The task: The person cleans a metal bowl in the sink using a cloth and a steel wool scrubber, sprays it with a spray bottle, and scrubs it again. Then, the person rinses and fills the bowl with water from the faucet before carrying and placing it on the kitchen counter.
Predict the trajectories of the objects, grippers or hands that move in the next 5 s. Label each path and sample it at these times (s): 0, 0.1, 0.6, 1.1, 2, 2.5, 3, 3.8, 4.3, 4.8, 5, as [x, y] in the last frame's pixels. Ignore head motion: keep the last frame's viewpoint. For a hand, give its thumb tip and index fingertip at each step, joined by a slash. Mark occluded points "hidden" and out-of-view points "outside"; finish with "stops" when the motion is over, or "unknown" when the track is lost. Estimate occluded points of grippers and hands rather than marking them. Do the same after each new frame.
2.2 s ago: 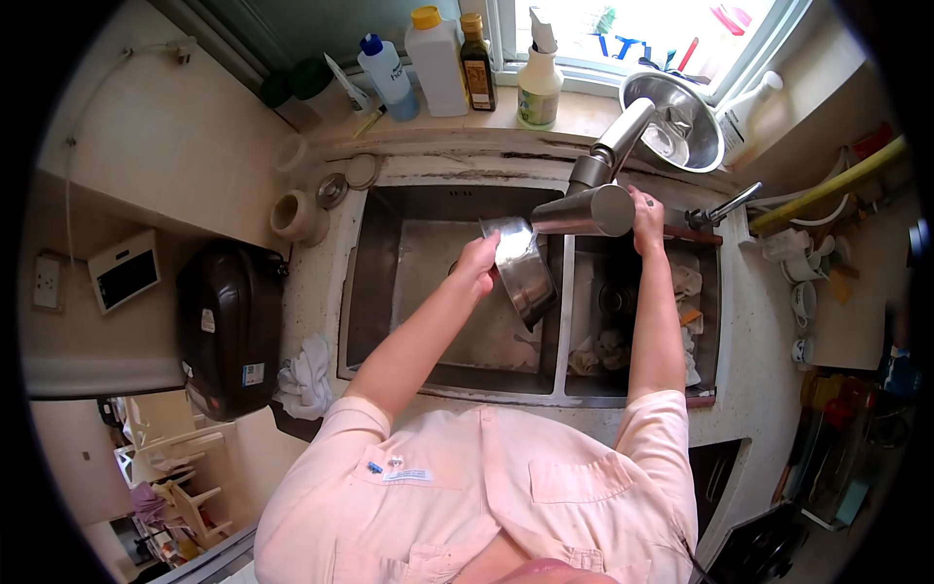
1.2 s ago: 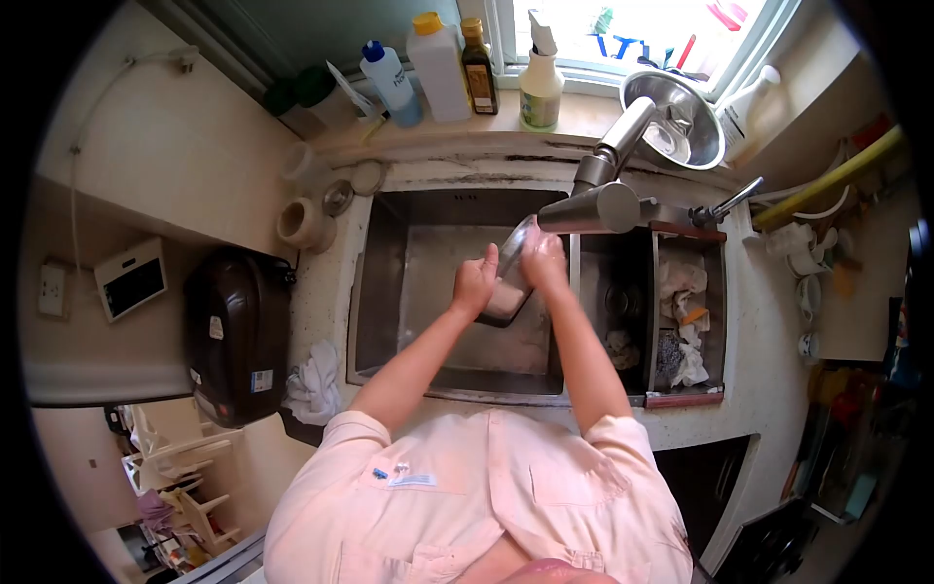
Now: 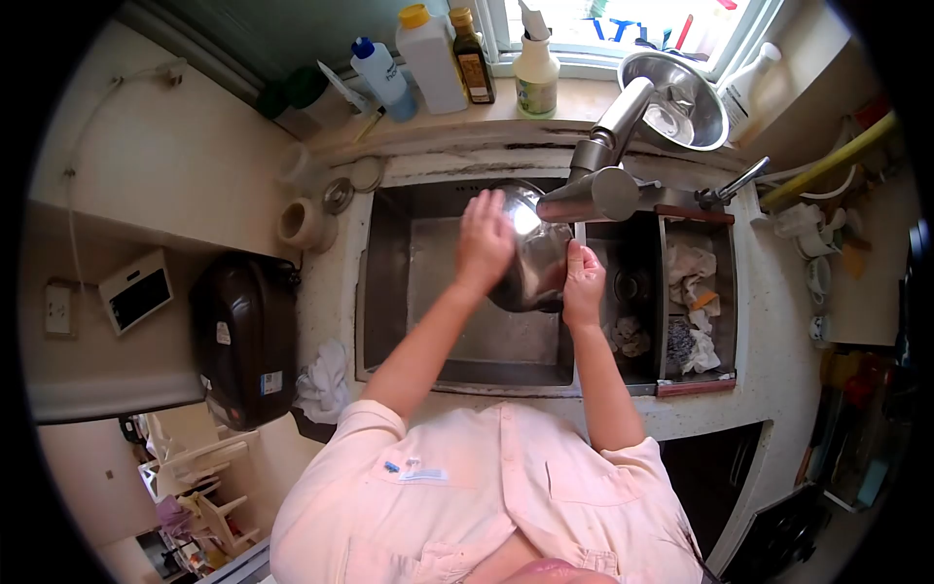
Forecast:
stainless steel bowl: [525, 251] [517, 233] [525, 254] [521, 282] [515, 276] [511, 277] [510, 287] [520, 277] [504, 271] [504, 264] [506, 278]
steel wool scrubber: [680, 345] [680, 345] [680, 345] [680, 345] [546, 243] [544, 245] [529, 243] [555, 229] [503, 256] [496, 261] [547, 228]
left hand: [508, 222]/[500, 199] [542, 251]/[542, 222] [513, 236]/[503, 198] [509, 252]/[505, 269] [496, 264]/[492, 290] [490, 259]/[490, 282] [480, 248]/[496, 261] [498, 242]/[503, 254] [480, 252]/[478, 277] [479, 249]/[470, 272] [468, 258]/[469, 276]
right hand: [572, 241]/[560, 257] [562, 241]/[550, 256] [569, 246]/[560, 261] [660, 287]/[664, 282] [535, 247]/[547, 236] [535, 254]/[541, 248] [528, 254]/[531, 241] [540, 223]/[544, 209] [511, 248]/[516, 239] [508, 251]/[518, 238] [541, 223]/[542, 219]

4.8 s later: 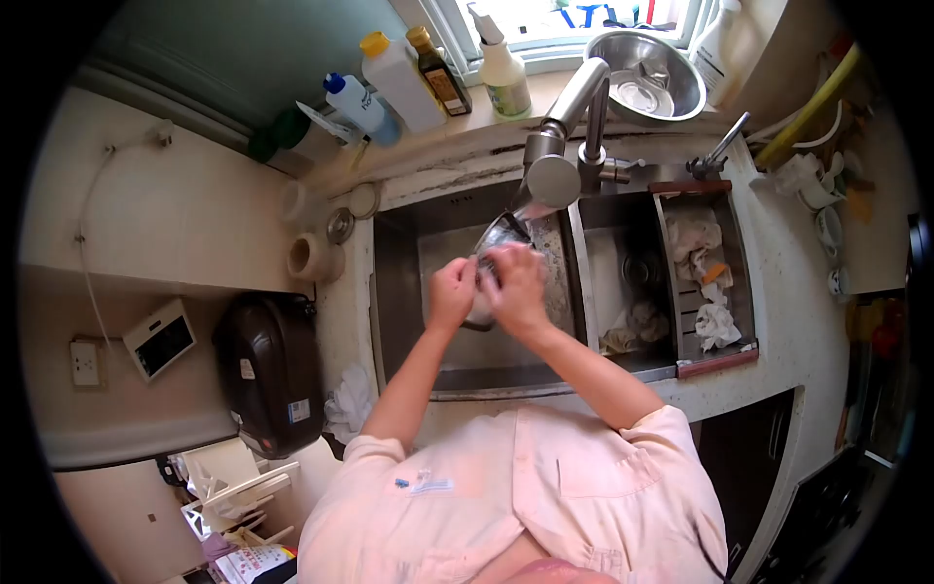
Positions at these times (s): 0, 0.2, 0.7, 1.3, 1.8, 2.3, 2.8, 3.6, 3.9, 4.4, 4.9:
stainless steel bowl: [499, 269] [503, 282] [513, 264] [486, 263] [512, 272] [528, 282] [535, 262] [520, 256] [534, 261] [489, 327] [514, 271]
steel wool scrubber: [492, 267] [542, 226] [539, 222] [523, 241] [593, 240] [702, 291] [702, 291] [702, 291] [702, 291] [702, 291] hidden
left hand: [472, 258]/[468, 281] [462, 269]/[468, 286] [477, 229]/[488, 248] [426, 267]/[445, 261] [491, 281]/[491, 286] [519, 347]/[511, 343] [494, 301]/[494, 296] [521, 311]/[524, 305] [536, 314]/[546, 309] [469, 361]/[491, 362] [495, 324]/[498, 322]
right hand: [502, 255]/[509, 242] [534, 223]/[535, 218] [524, 222]/[531, 212] [509, 252]/[515, 235] [601, 229]/[608, 219] [582, 294]/[581, 283] [589, 270]/[588, 247] [535, 256]/[542, 218] [523, 253]/[550, 213] [530, 281]/[550, 294] [630, 160]/[640, 162]

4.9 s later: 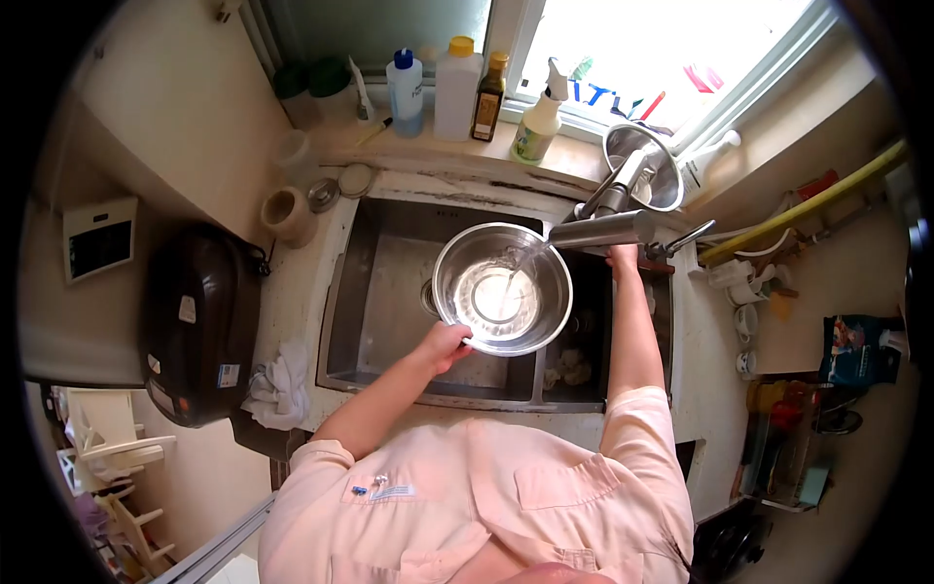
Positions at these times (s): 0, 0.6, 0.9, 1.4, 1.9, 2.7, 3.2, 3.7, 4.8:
stainless steel bowl: [502, 289] [519, 281] [521, 281] [519, 279] stops
left hand: [472, 332]/[474, 331] [488, 321]/[492, 320] [489, 319]/[493, 317] [488, 318]/[490, 315] [483, 313]/[485, 309] stops

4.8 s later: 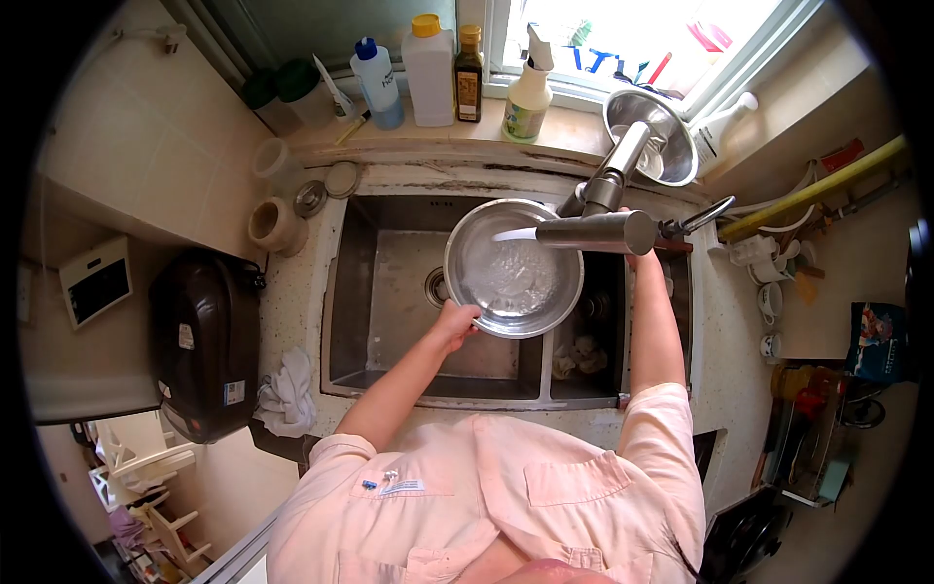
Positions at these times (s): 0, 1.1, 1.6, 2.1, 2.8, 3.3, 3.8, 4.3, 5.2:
stainless steel bowl: [514, 269] [514, 269] [514, 269] [514, 268] [514, 268] [517, 281] [550, 383] [608, 498] outside
left hand: [480, 311]/[483, 304] [479, 311]/[482, 304] [480, 310]/[482, 302] [480, 311]/[483, 302] [479, 310]/[483, 305] [475, 320]/[474, 320] [484, 394]/[486, 385] [560, 489]/[564, 472] outside
right hand: [618, 208]/[610, 212] [618, 209]/[610, 213] [617, 209]/[610, 212] [618, 208]/[610, 212] [604, 204]/[606, 217] [570, 300]/[566, 311] [586, 427]/[574, 426] [613, 536]/[597, 536] outside

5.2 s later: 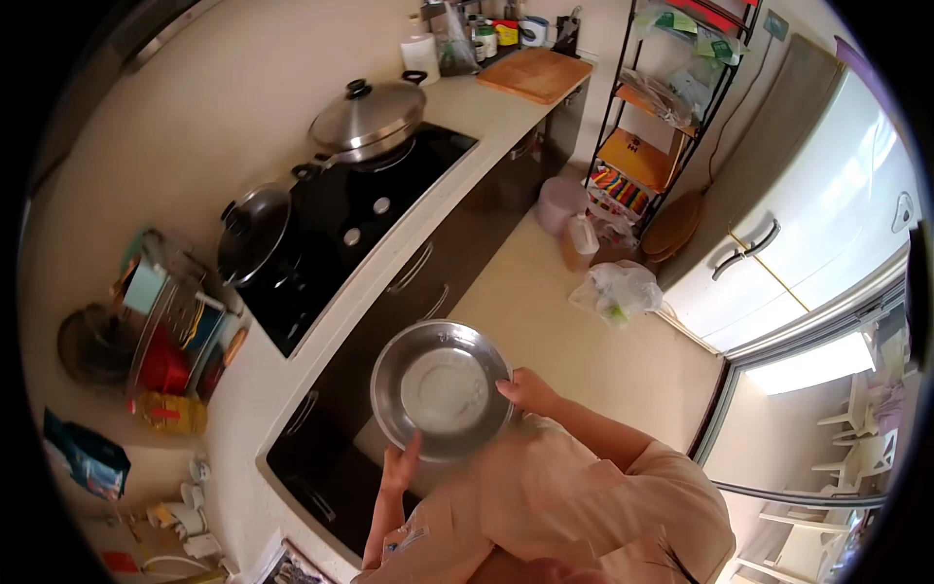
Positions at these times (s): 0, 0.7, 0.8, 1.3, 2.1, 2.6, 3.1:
stainless steel bowl: [441, 391] [525, 183] [526, 158] [507, 109] [485, 101] stops
left hand: [415, 434]/[420, 438] [496, 205]/[496, 208] [497, 174]/[498, 179] [491, 120]/[490, 127] [473, 116]/[469, 120] stops
right hand: [498, 381]/[513, 397] [569, 185]/[576, 202] [567, 162]/[573, 179] [540, 110]/[545, 122] [513, 96]/[523, 108] [505, 90]/[516, 106] [509, 86]/[515, 99]

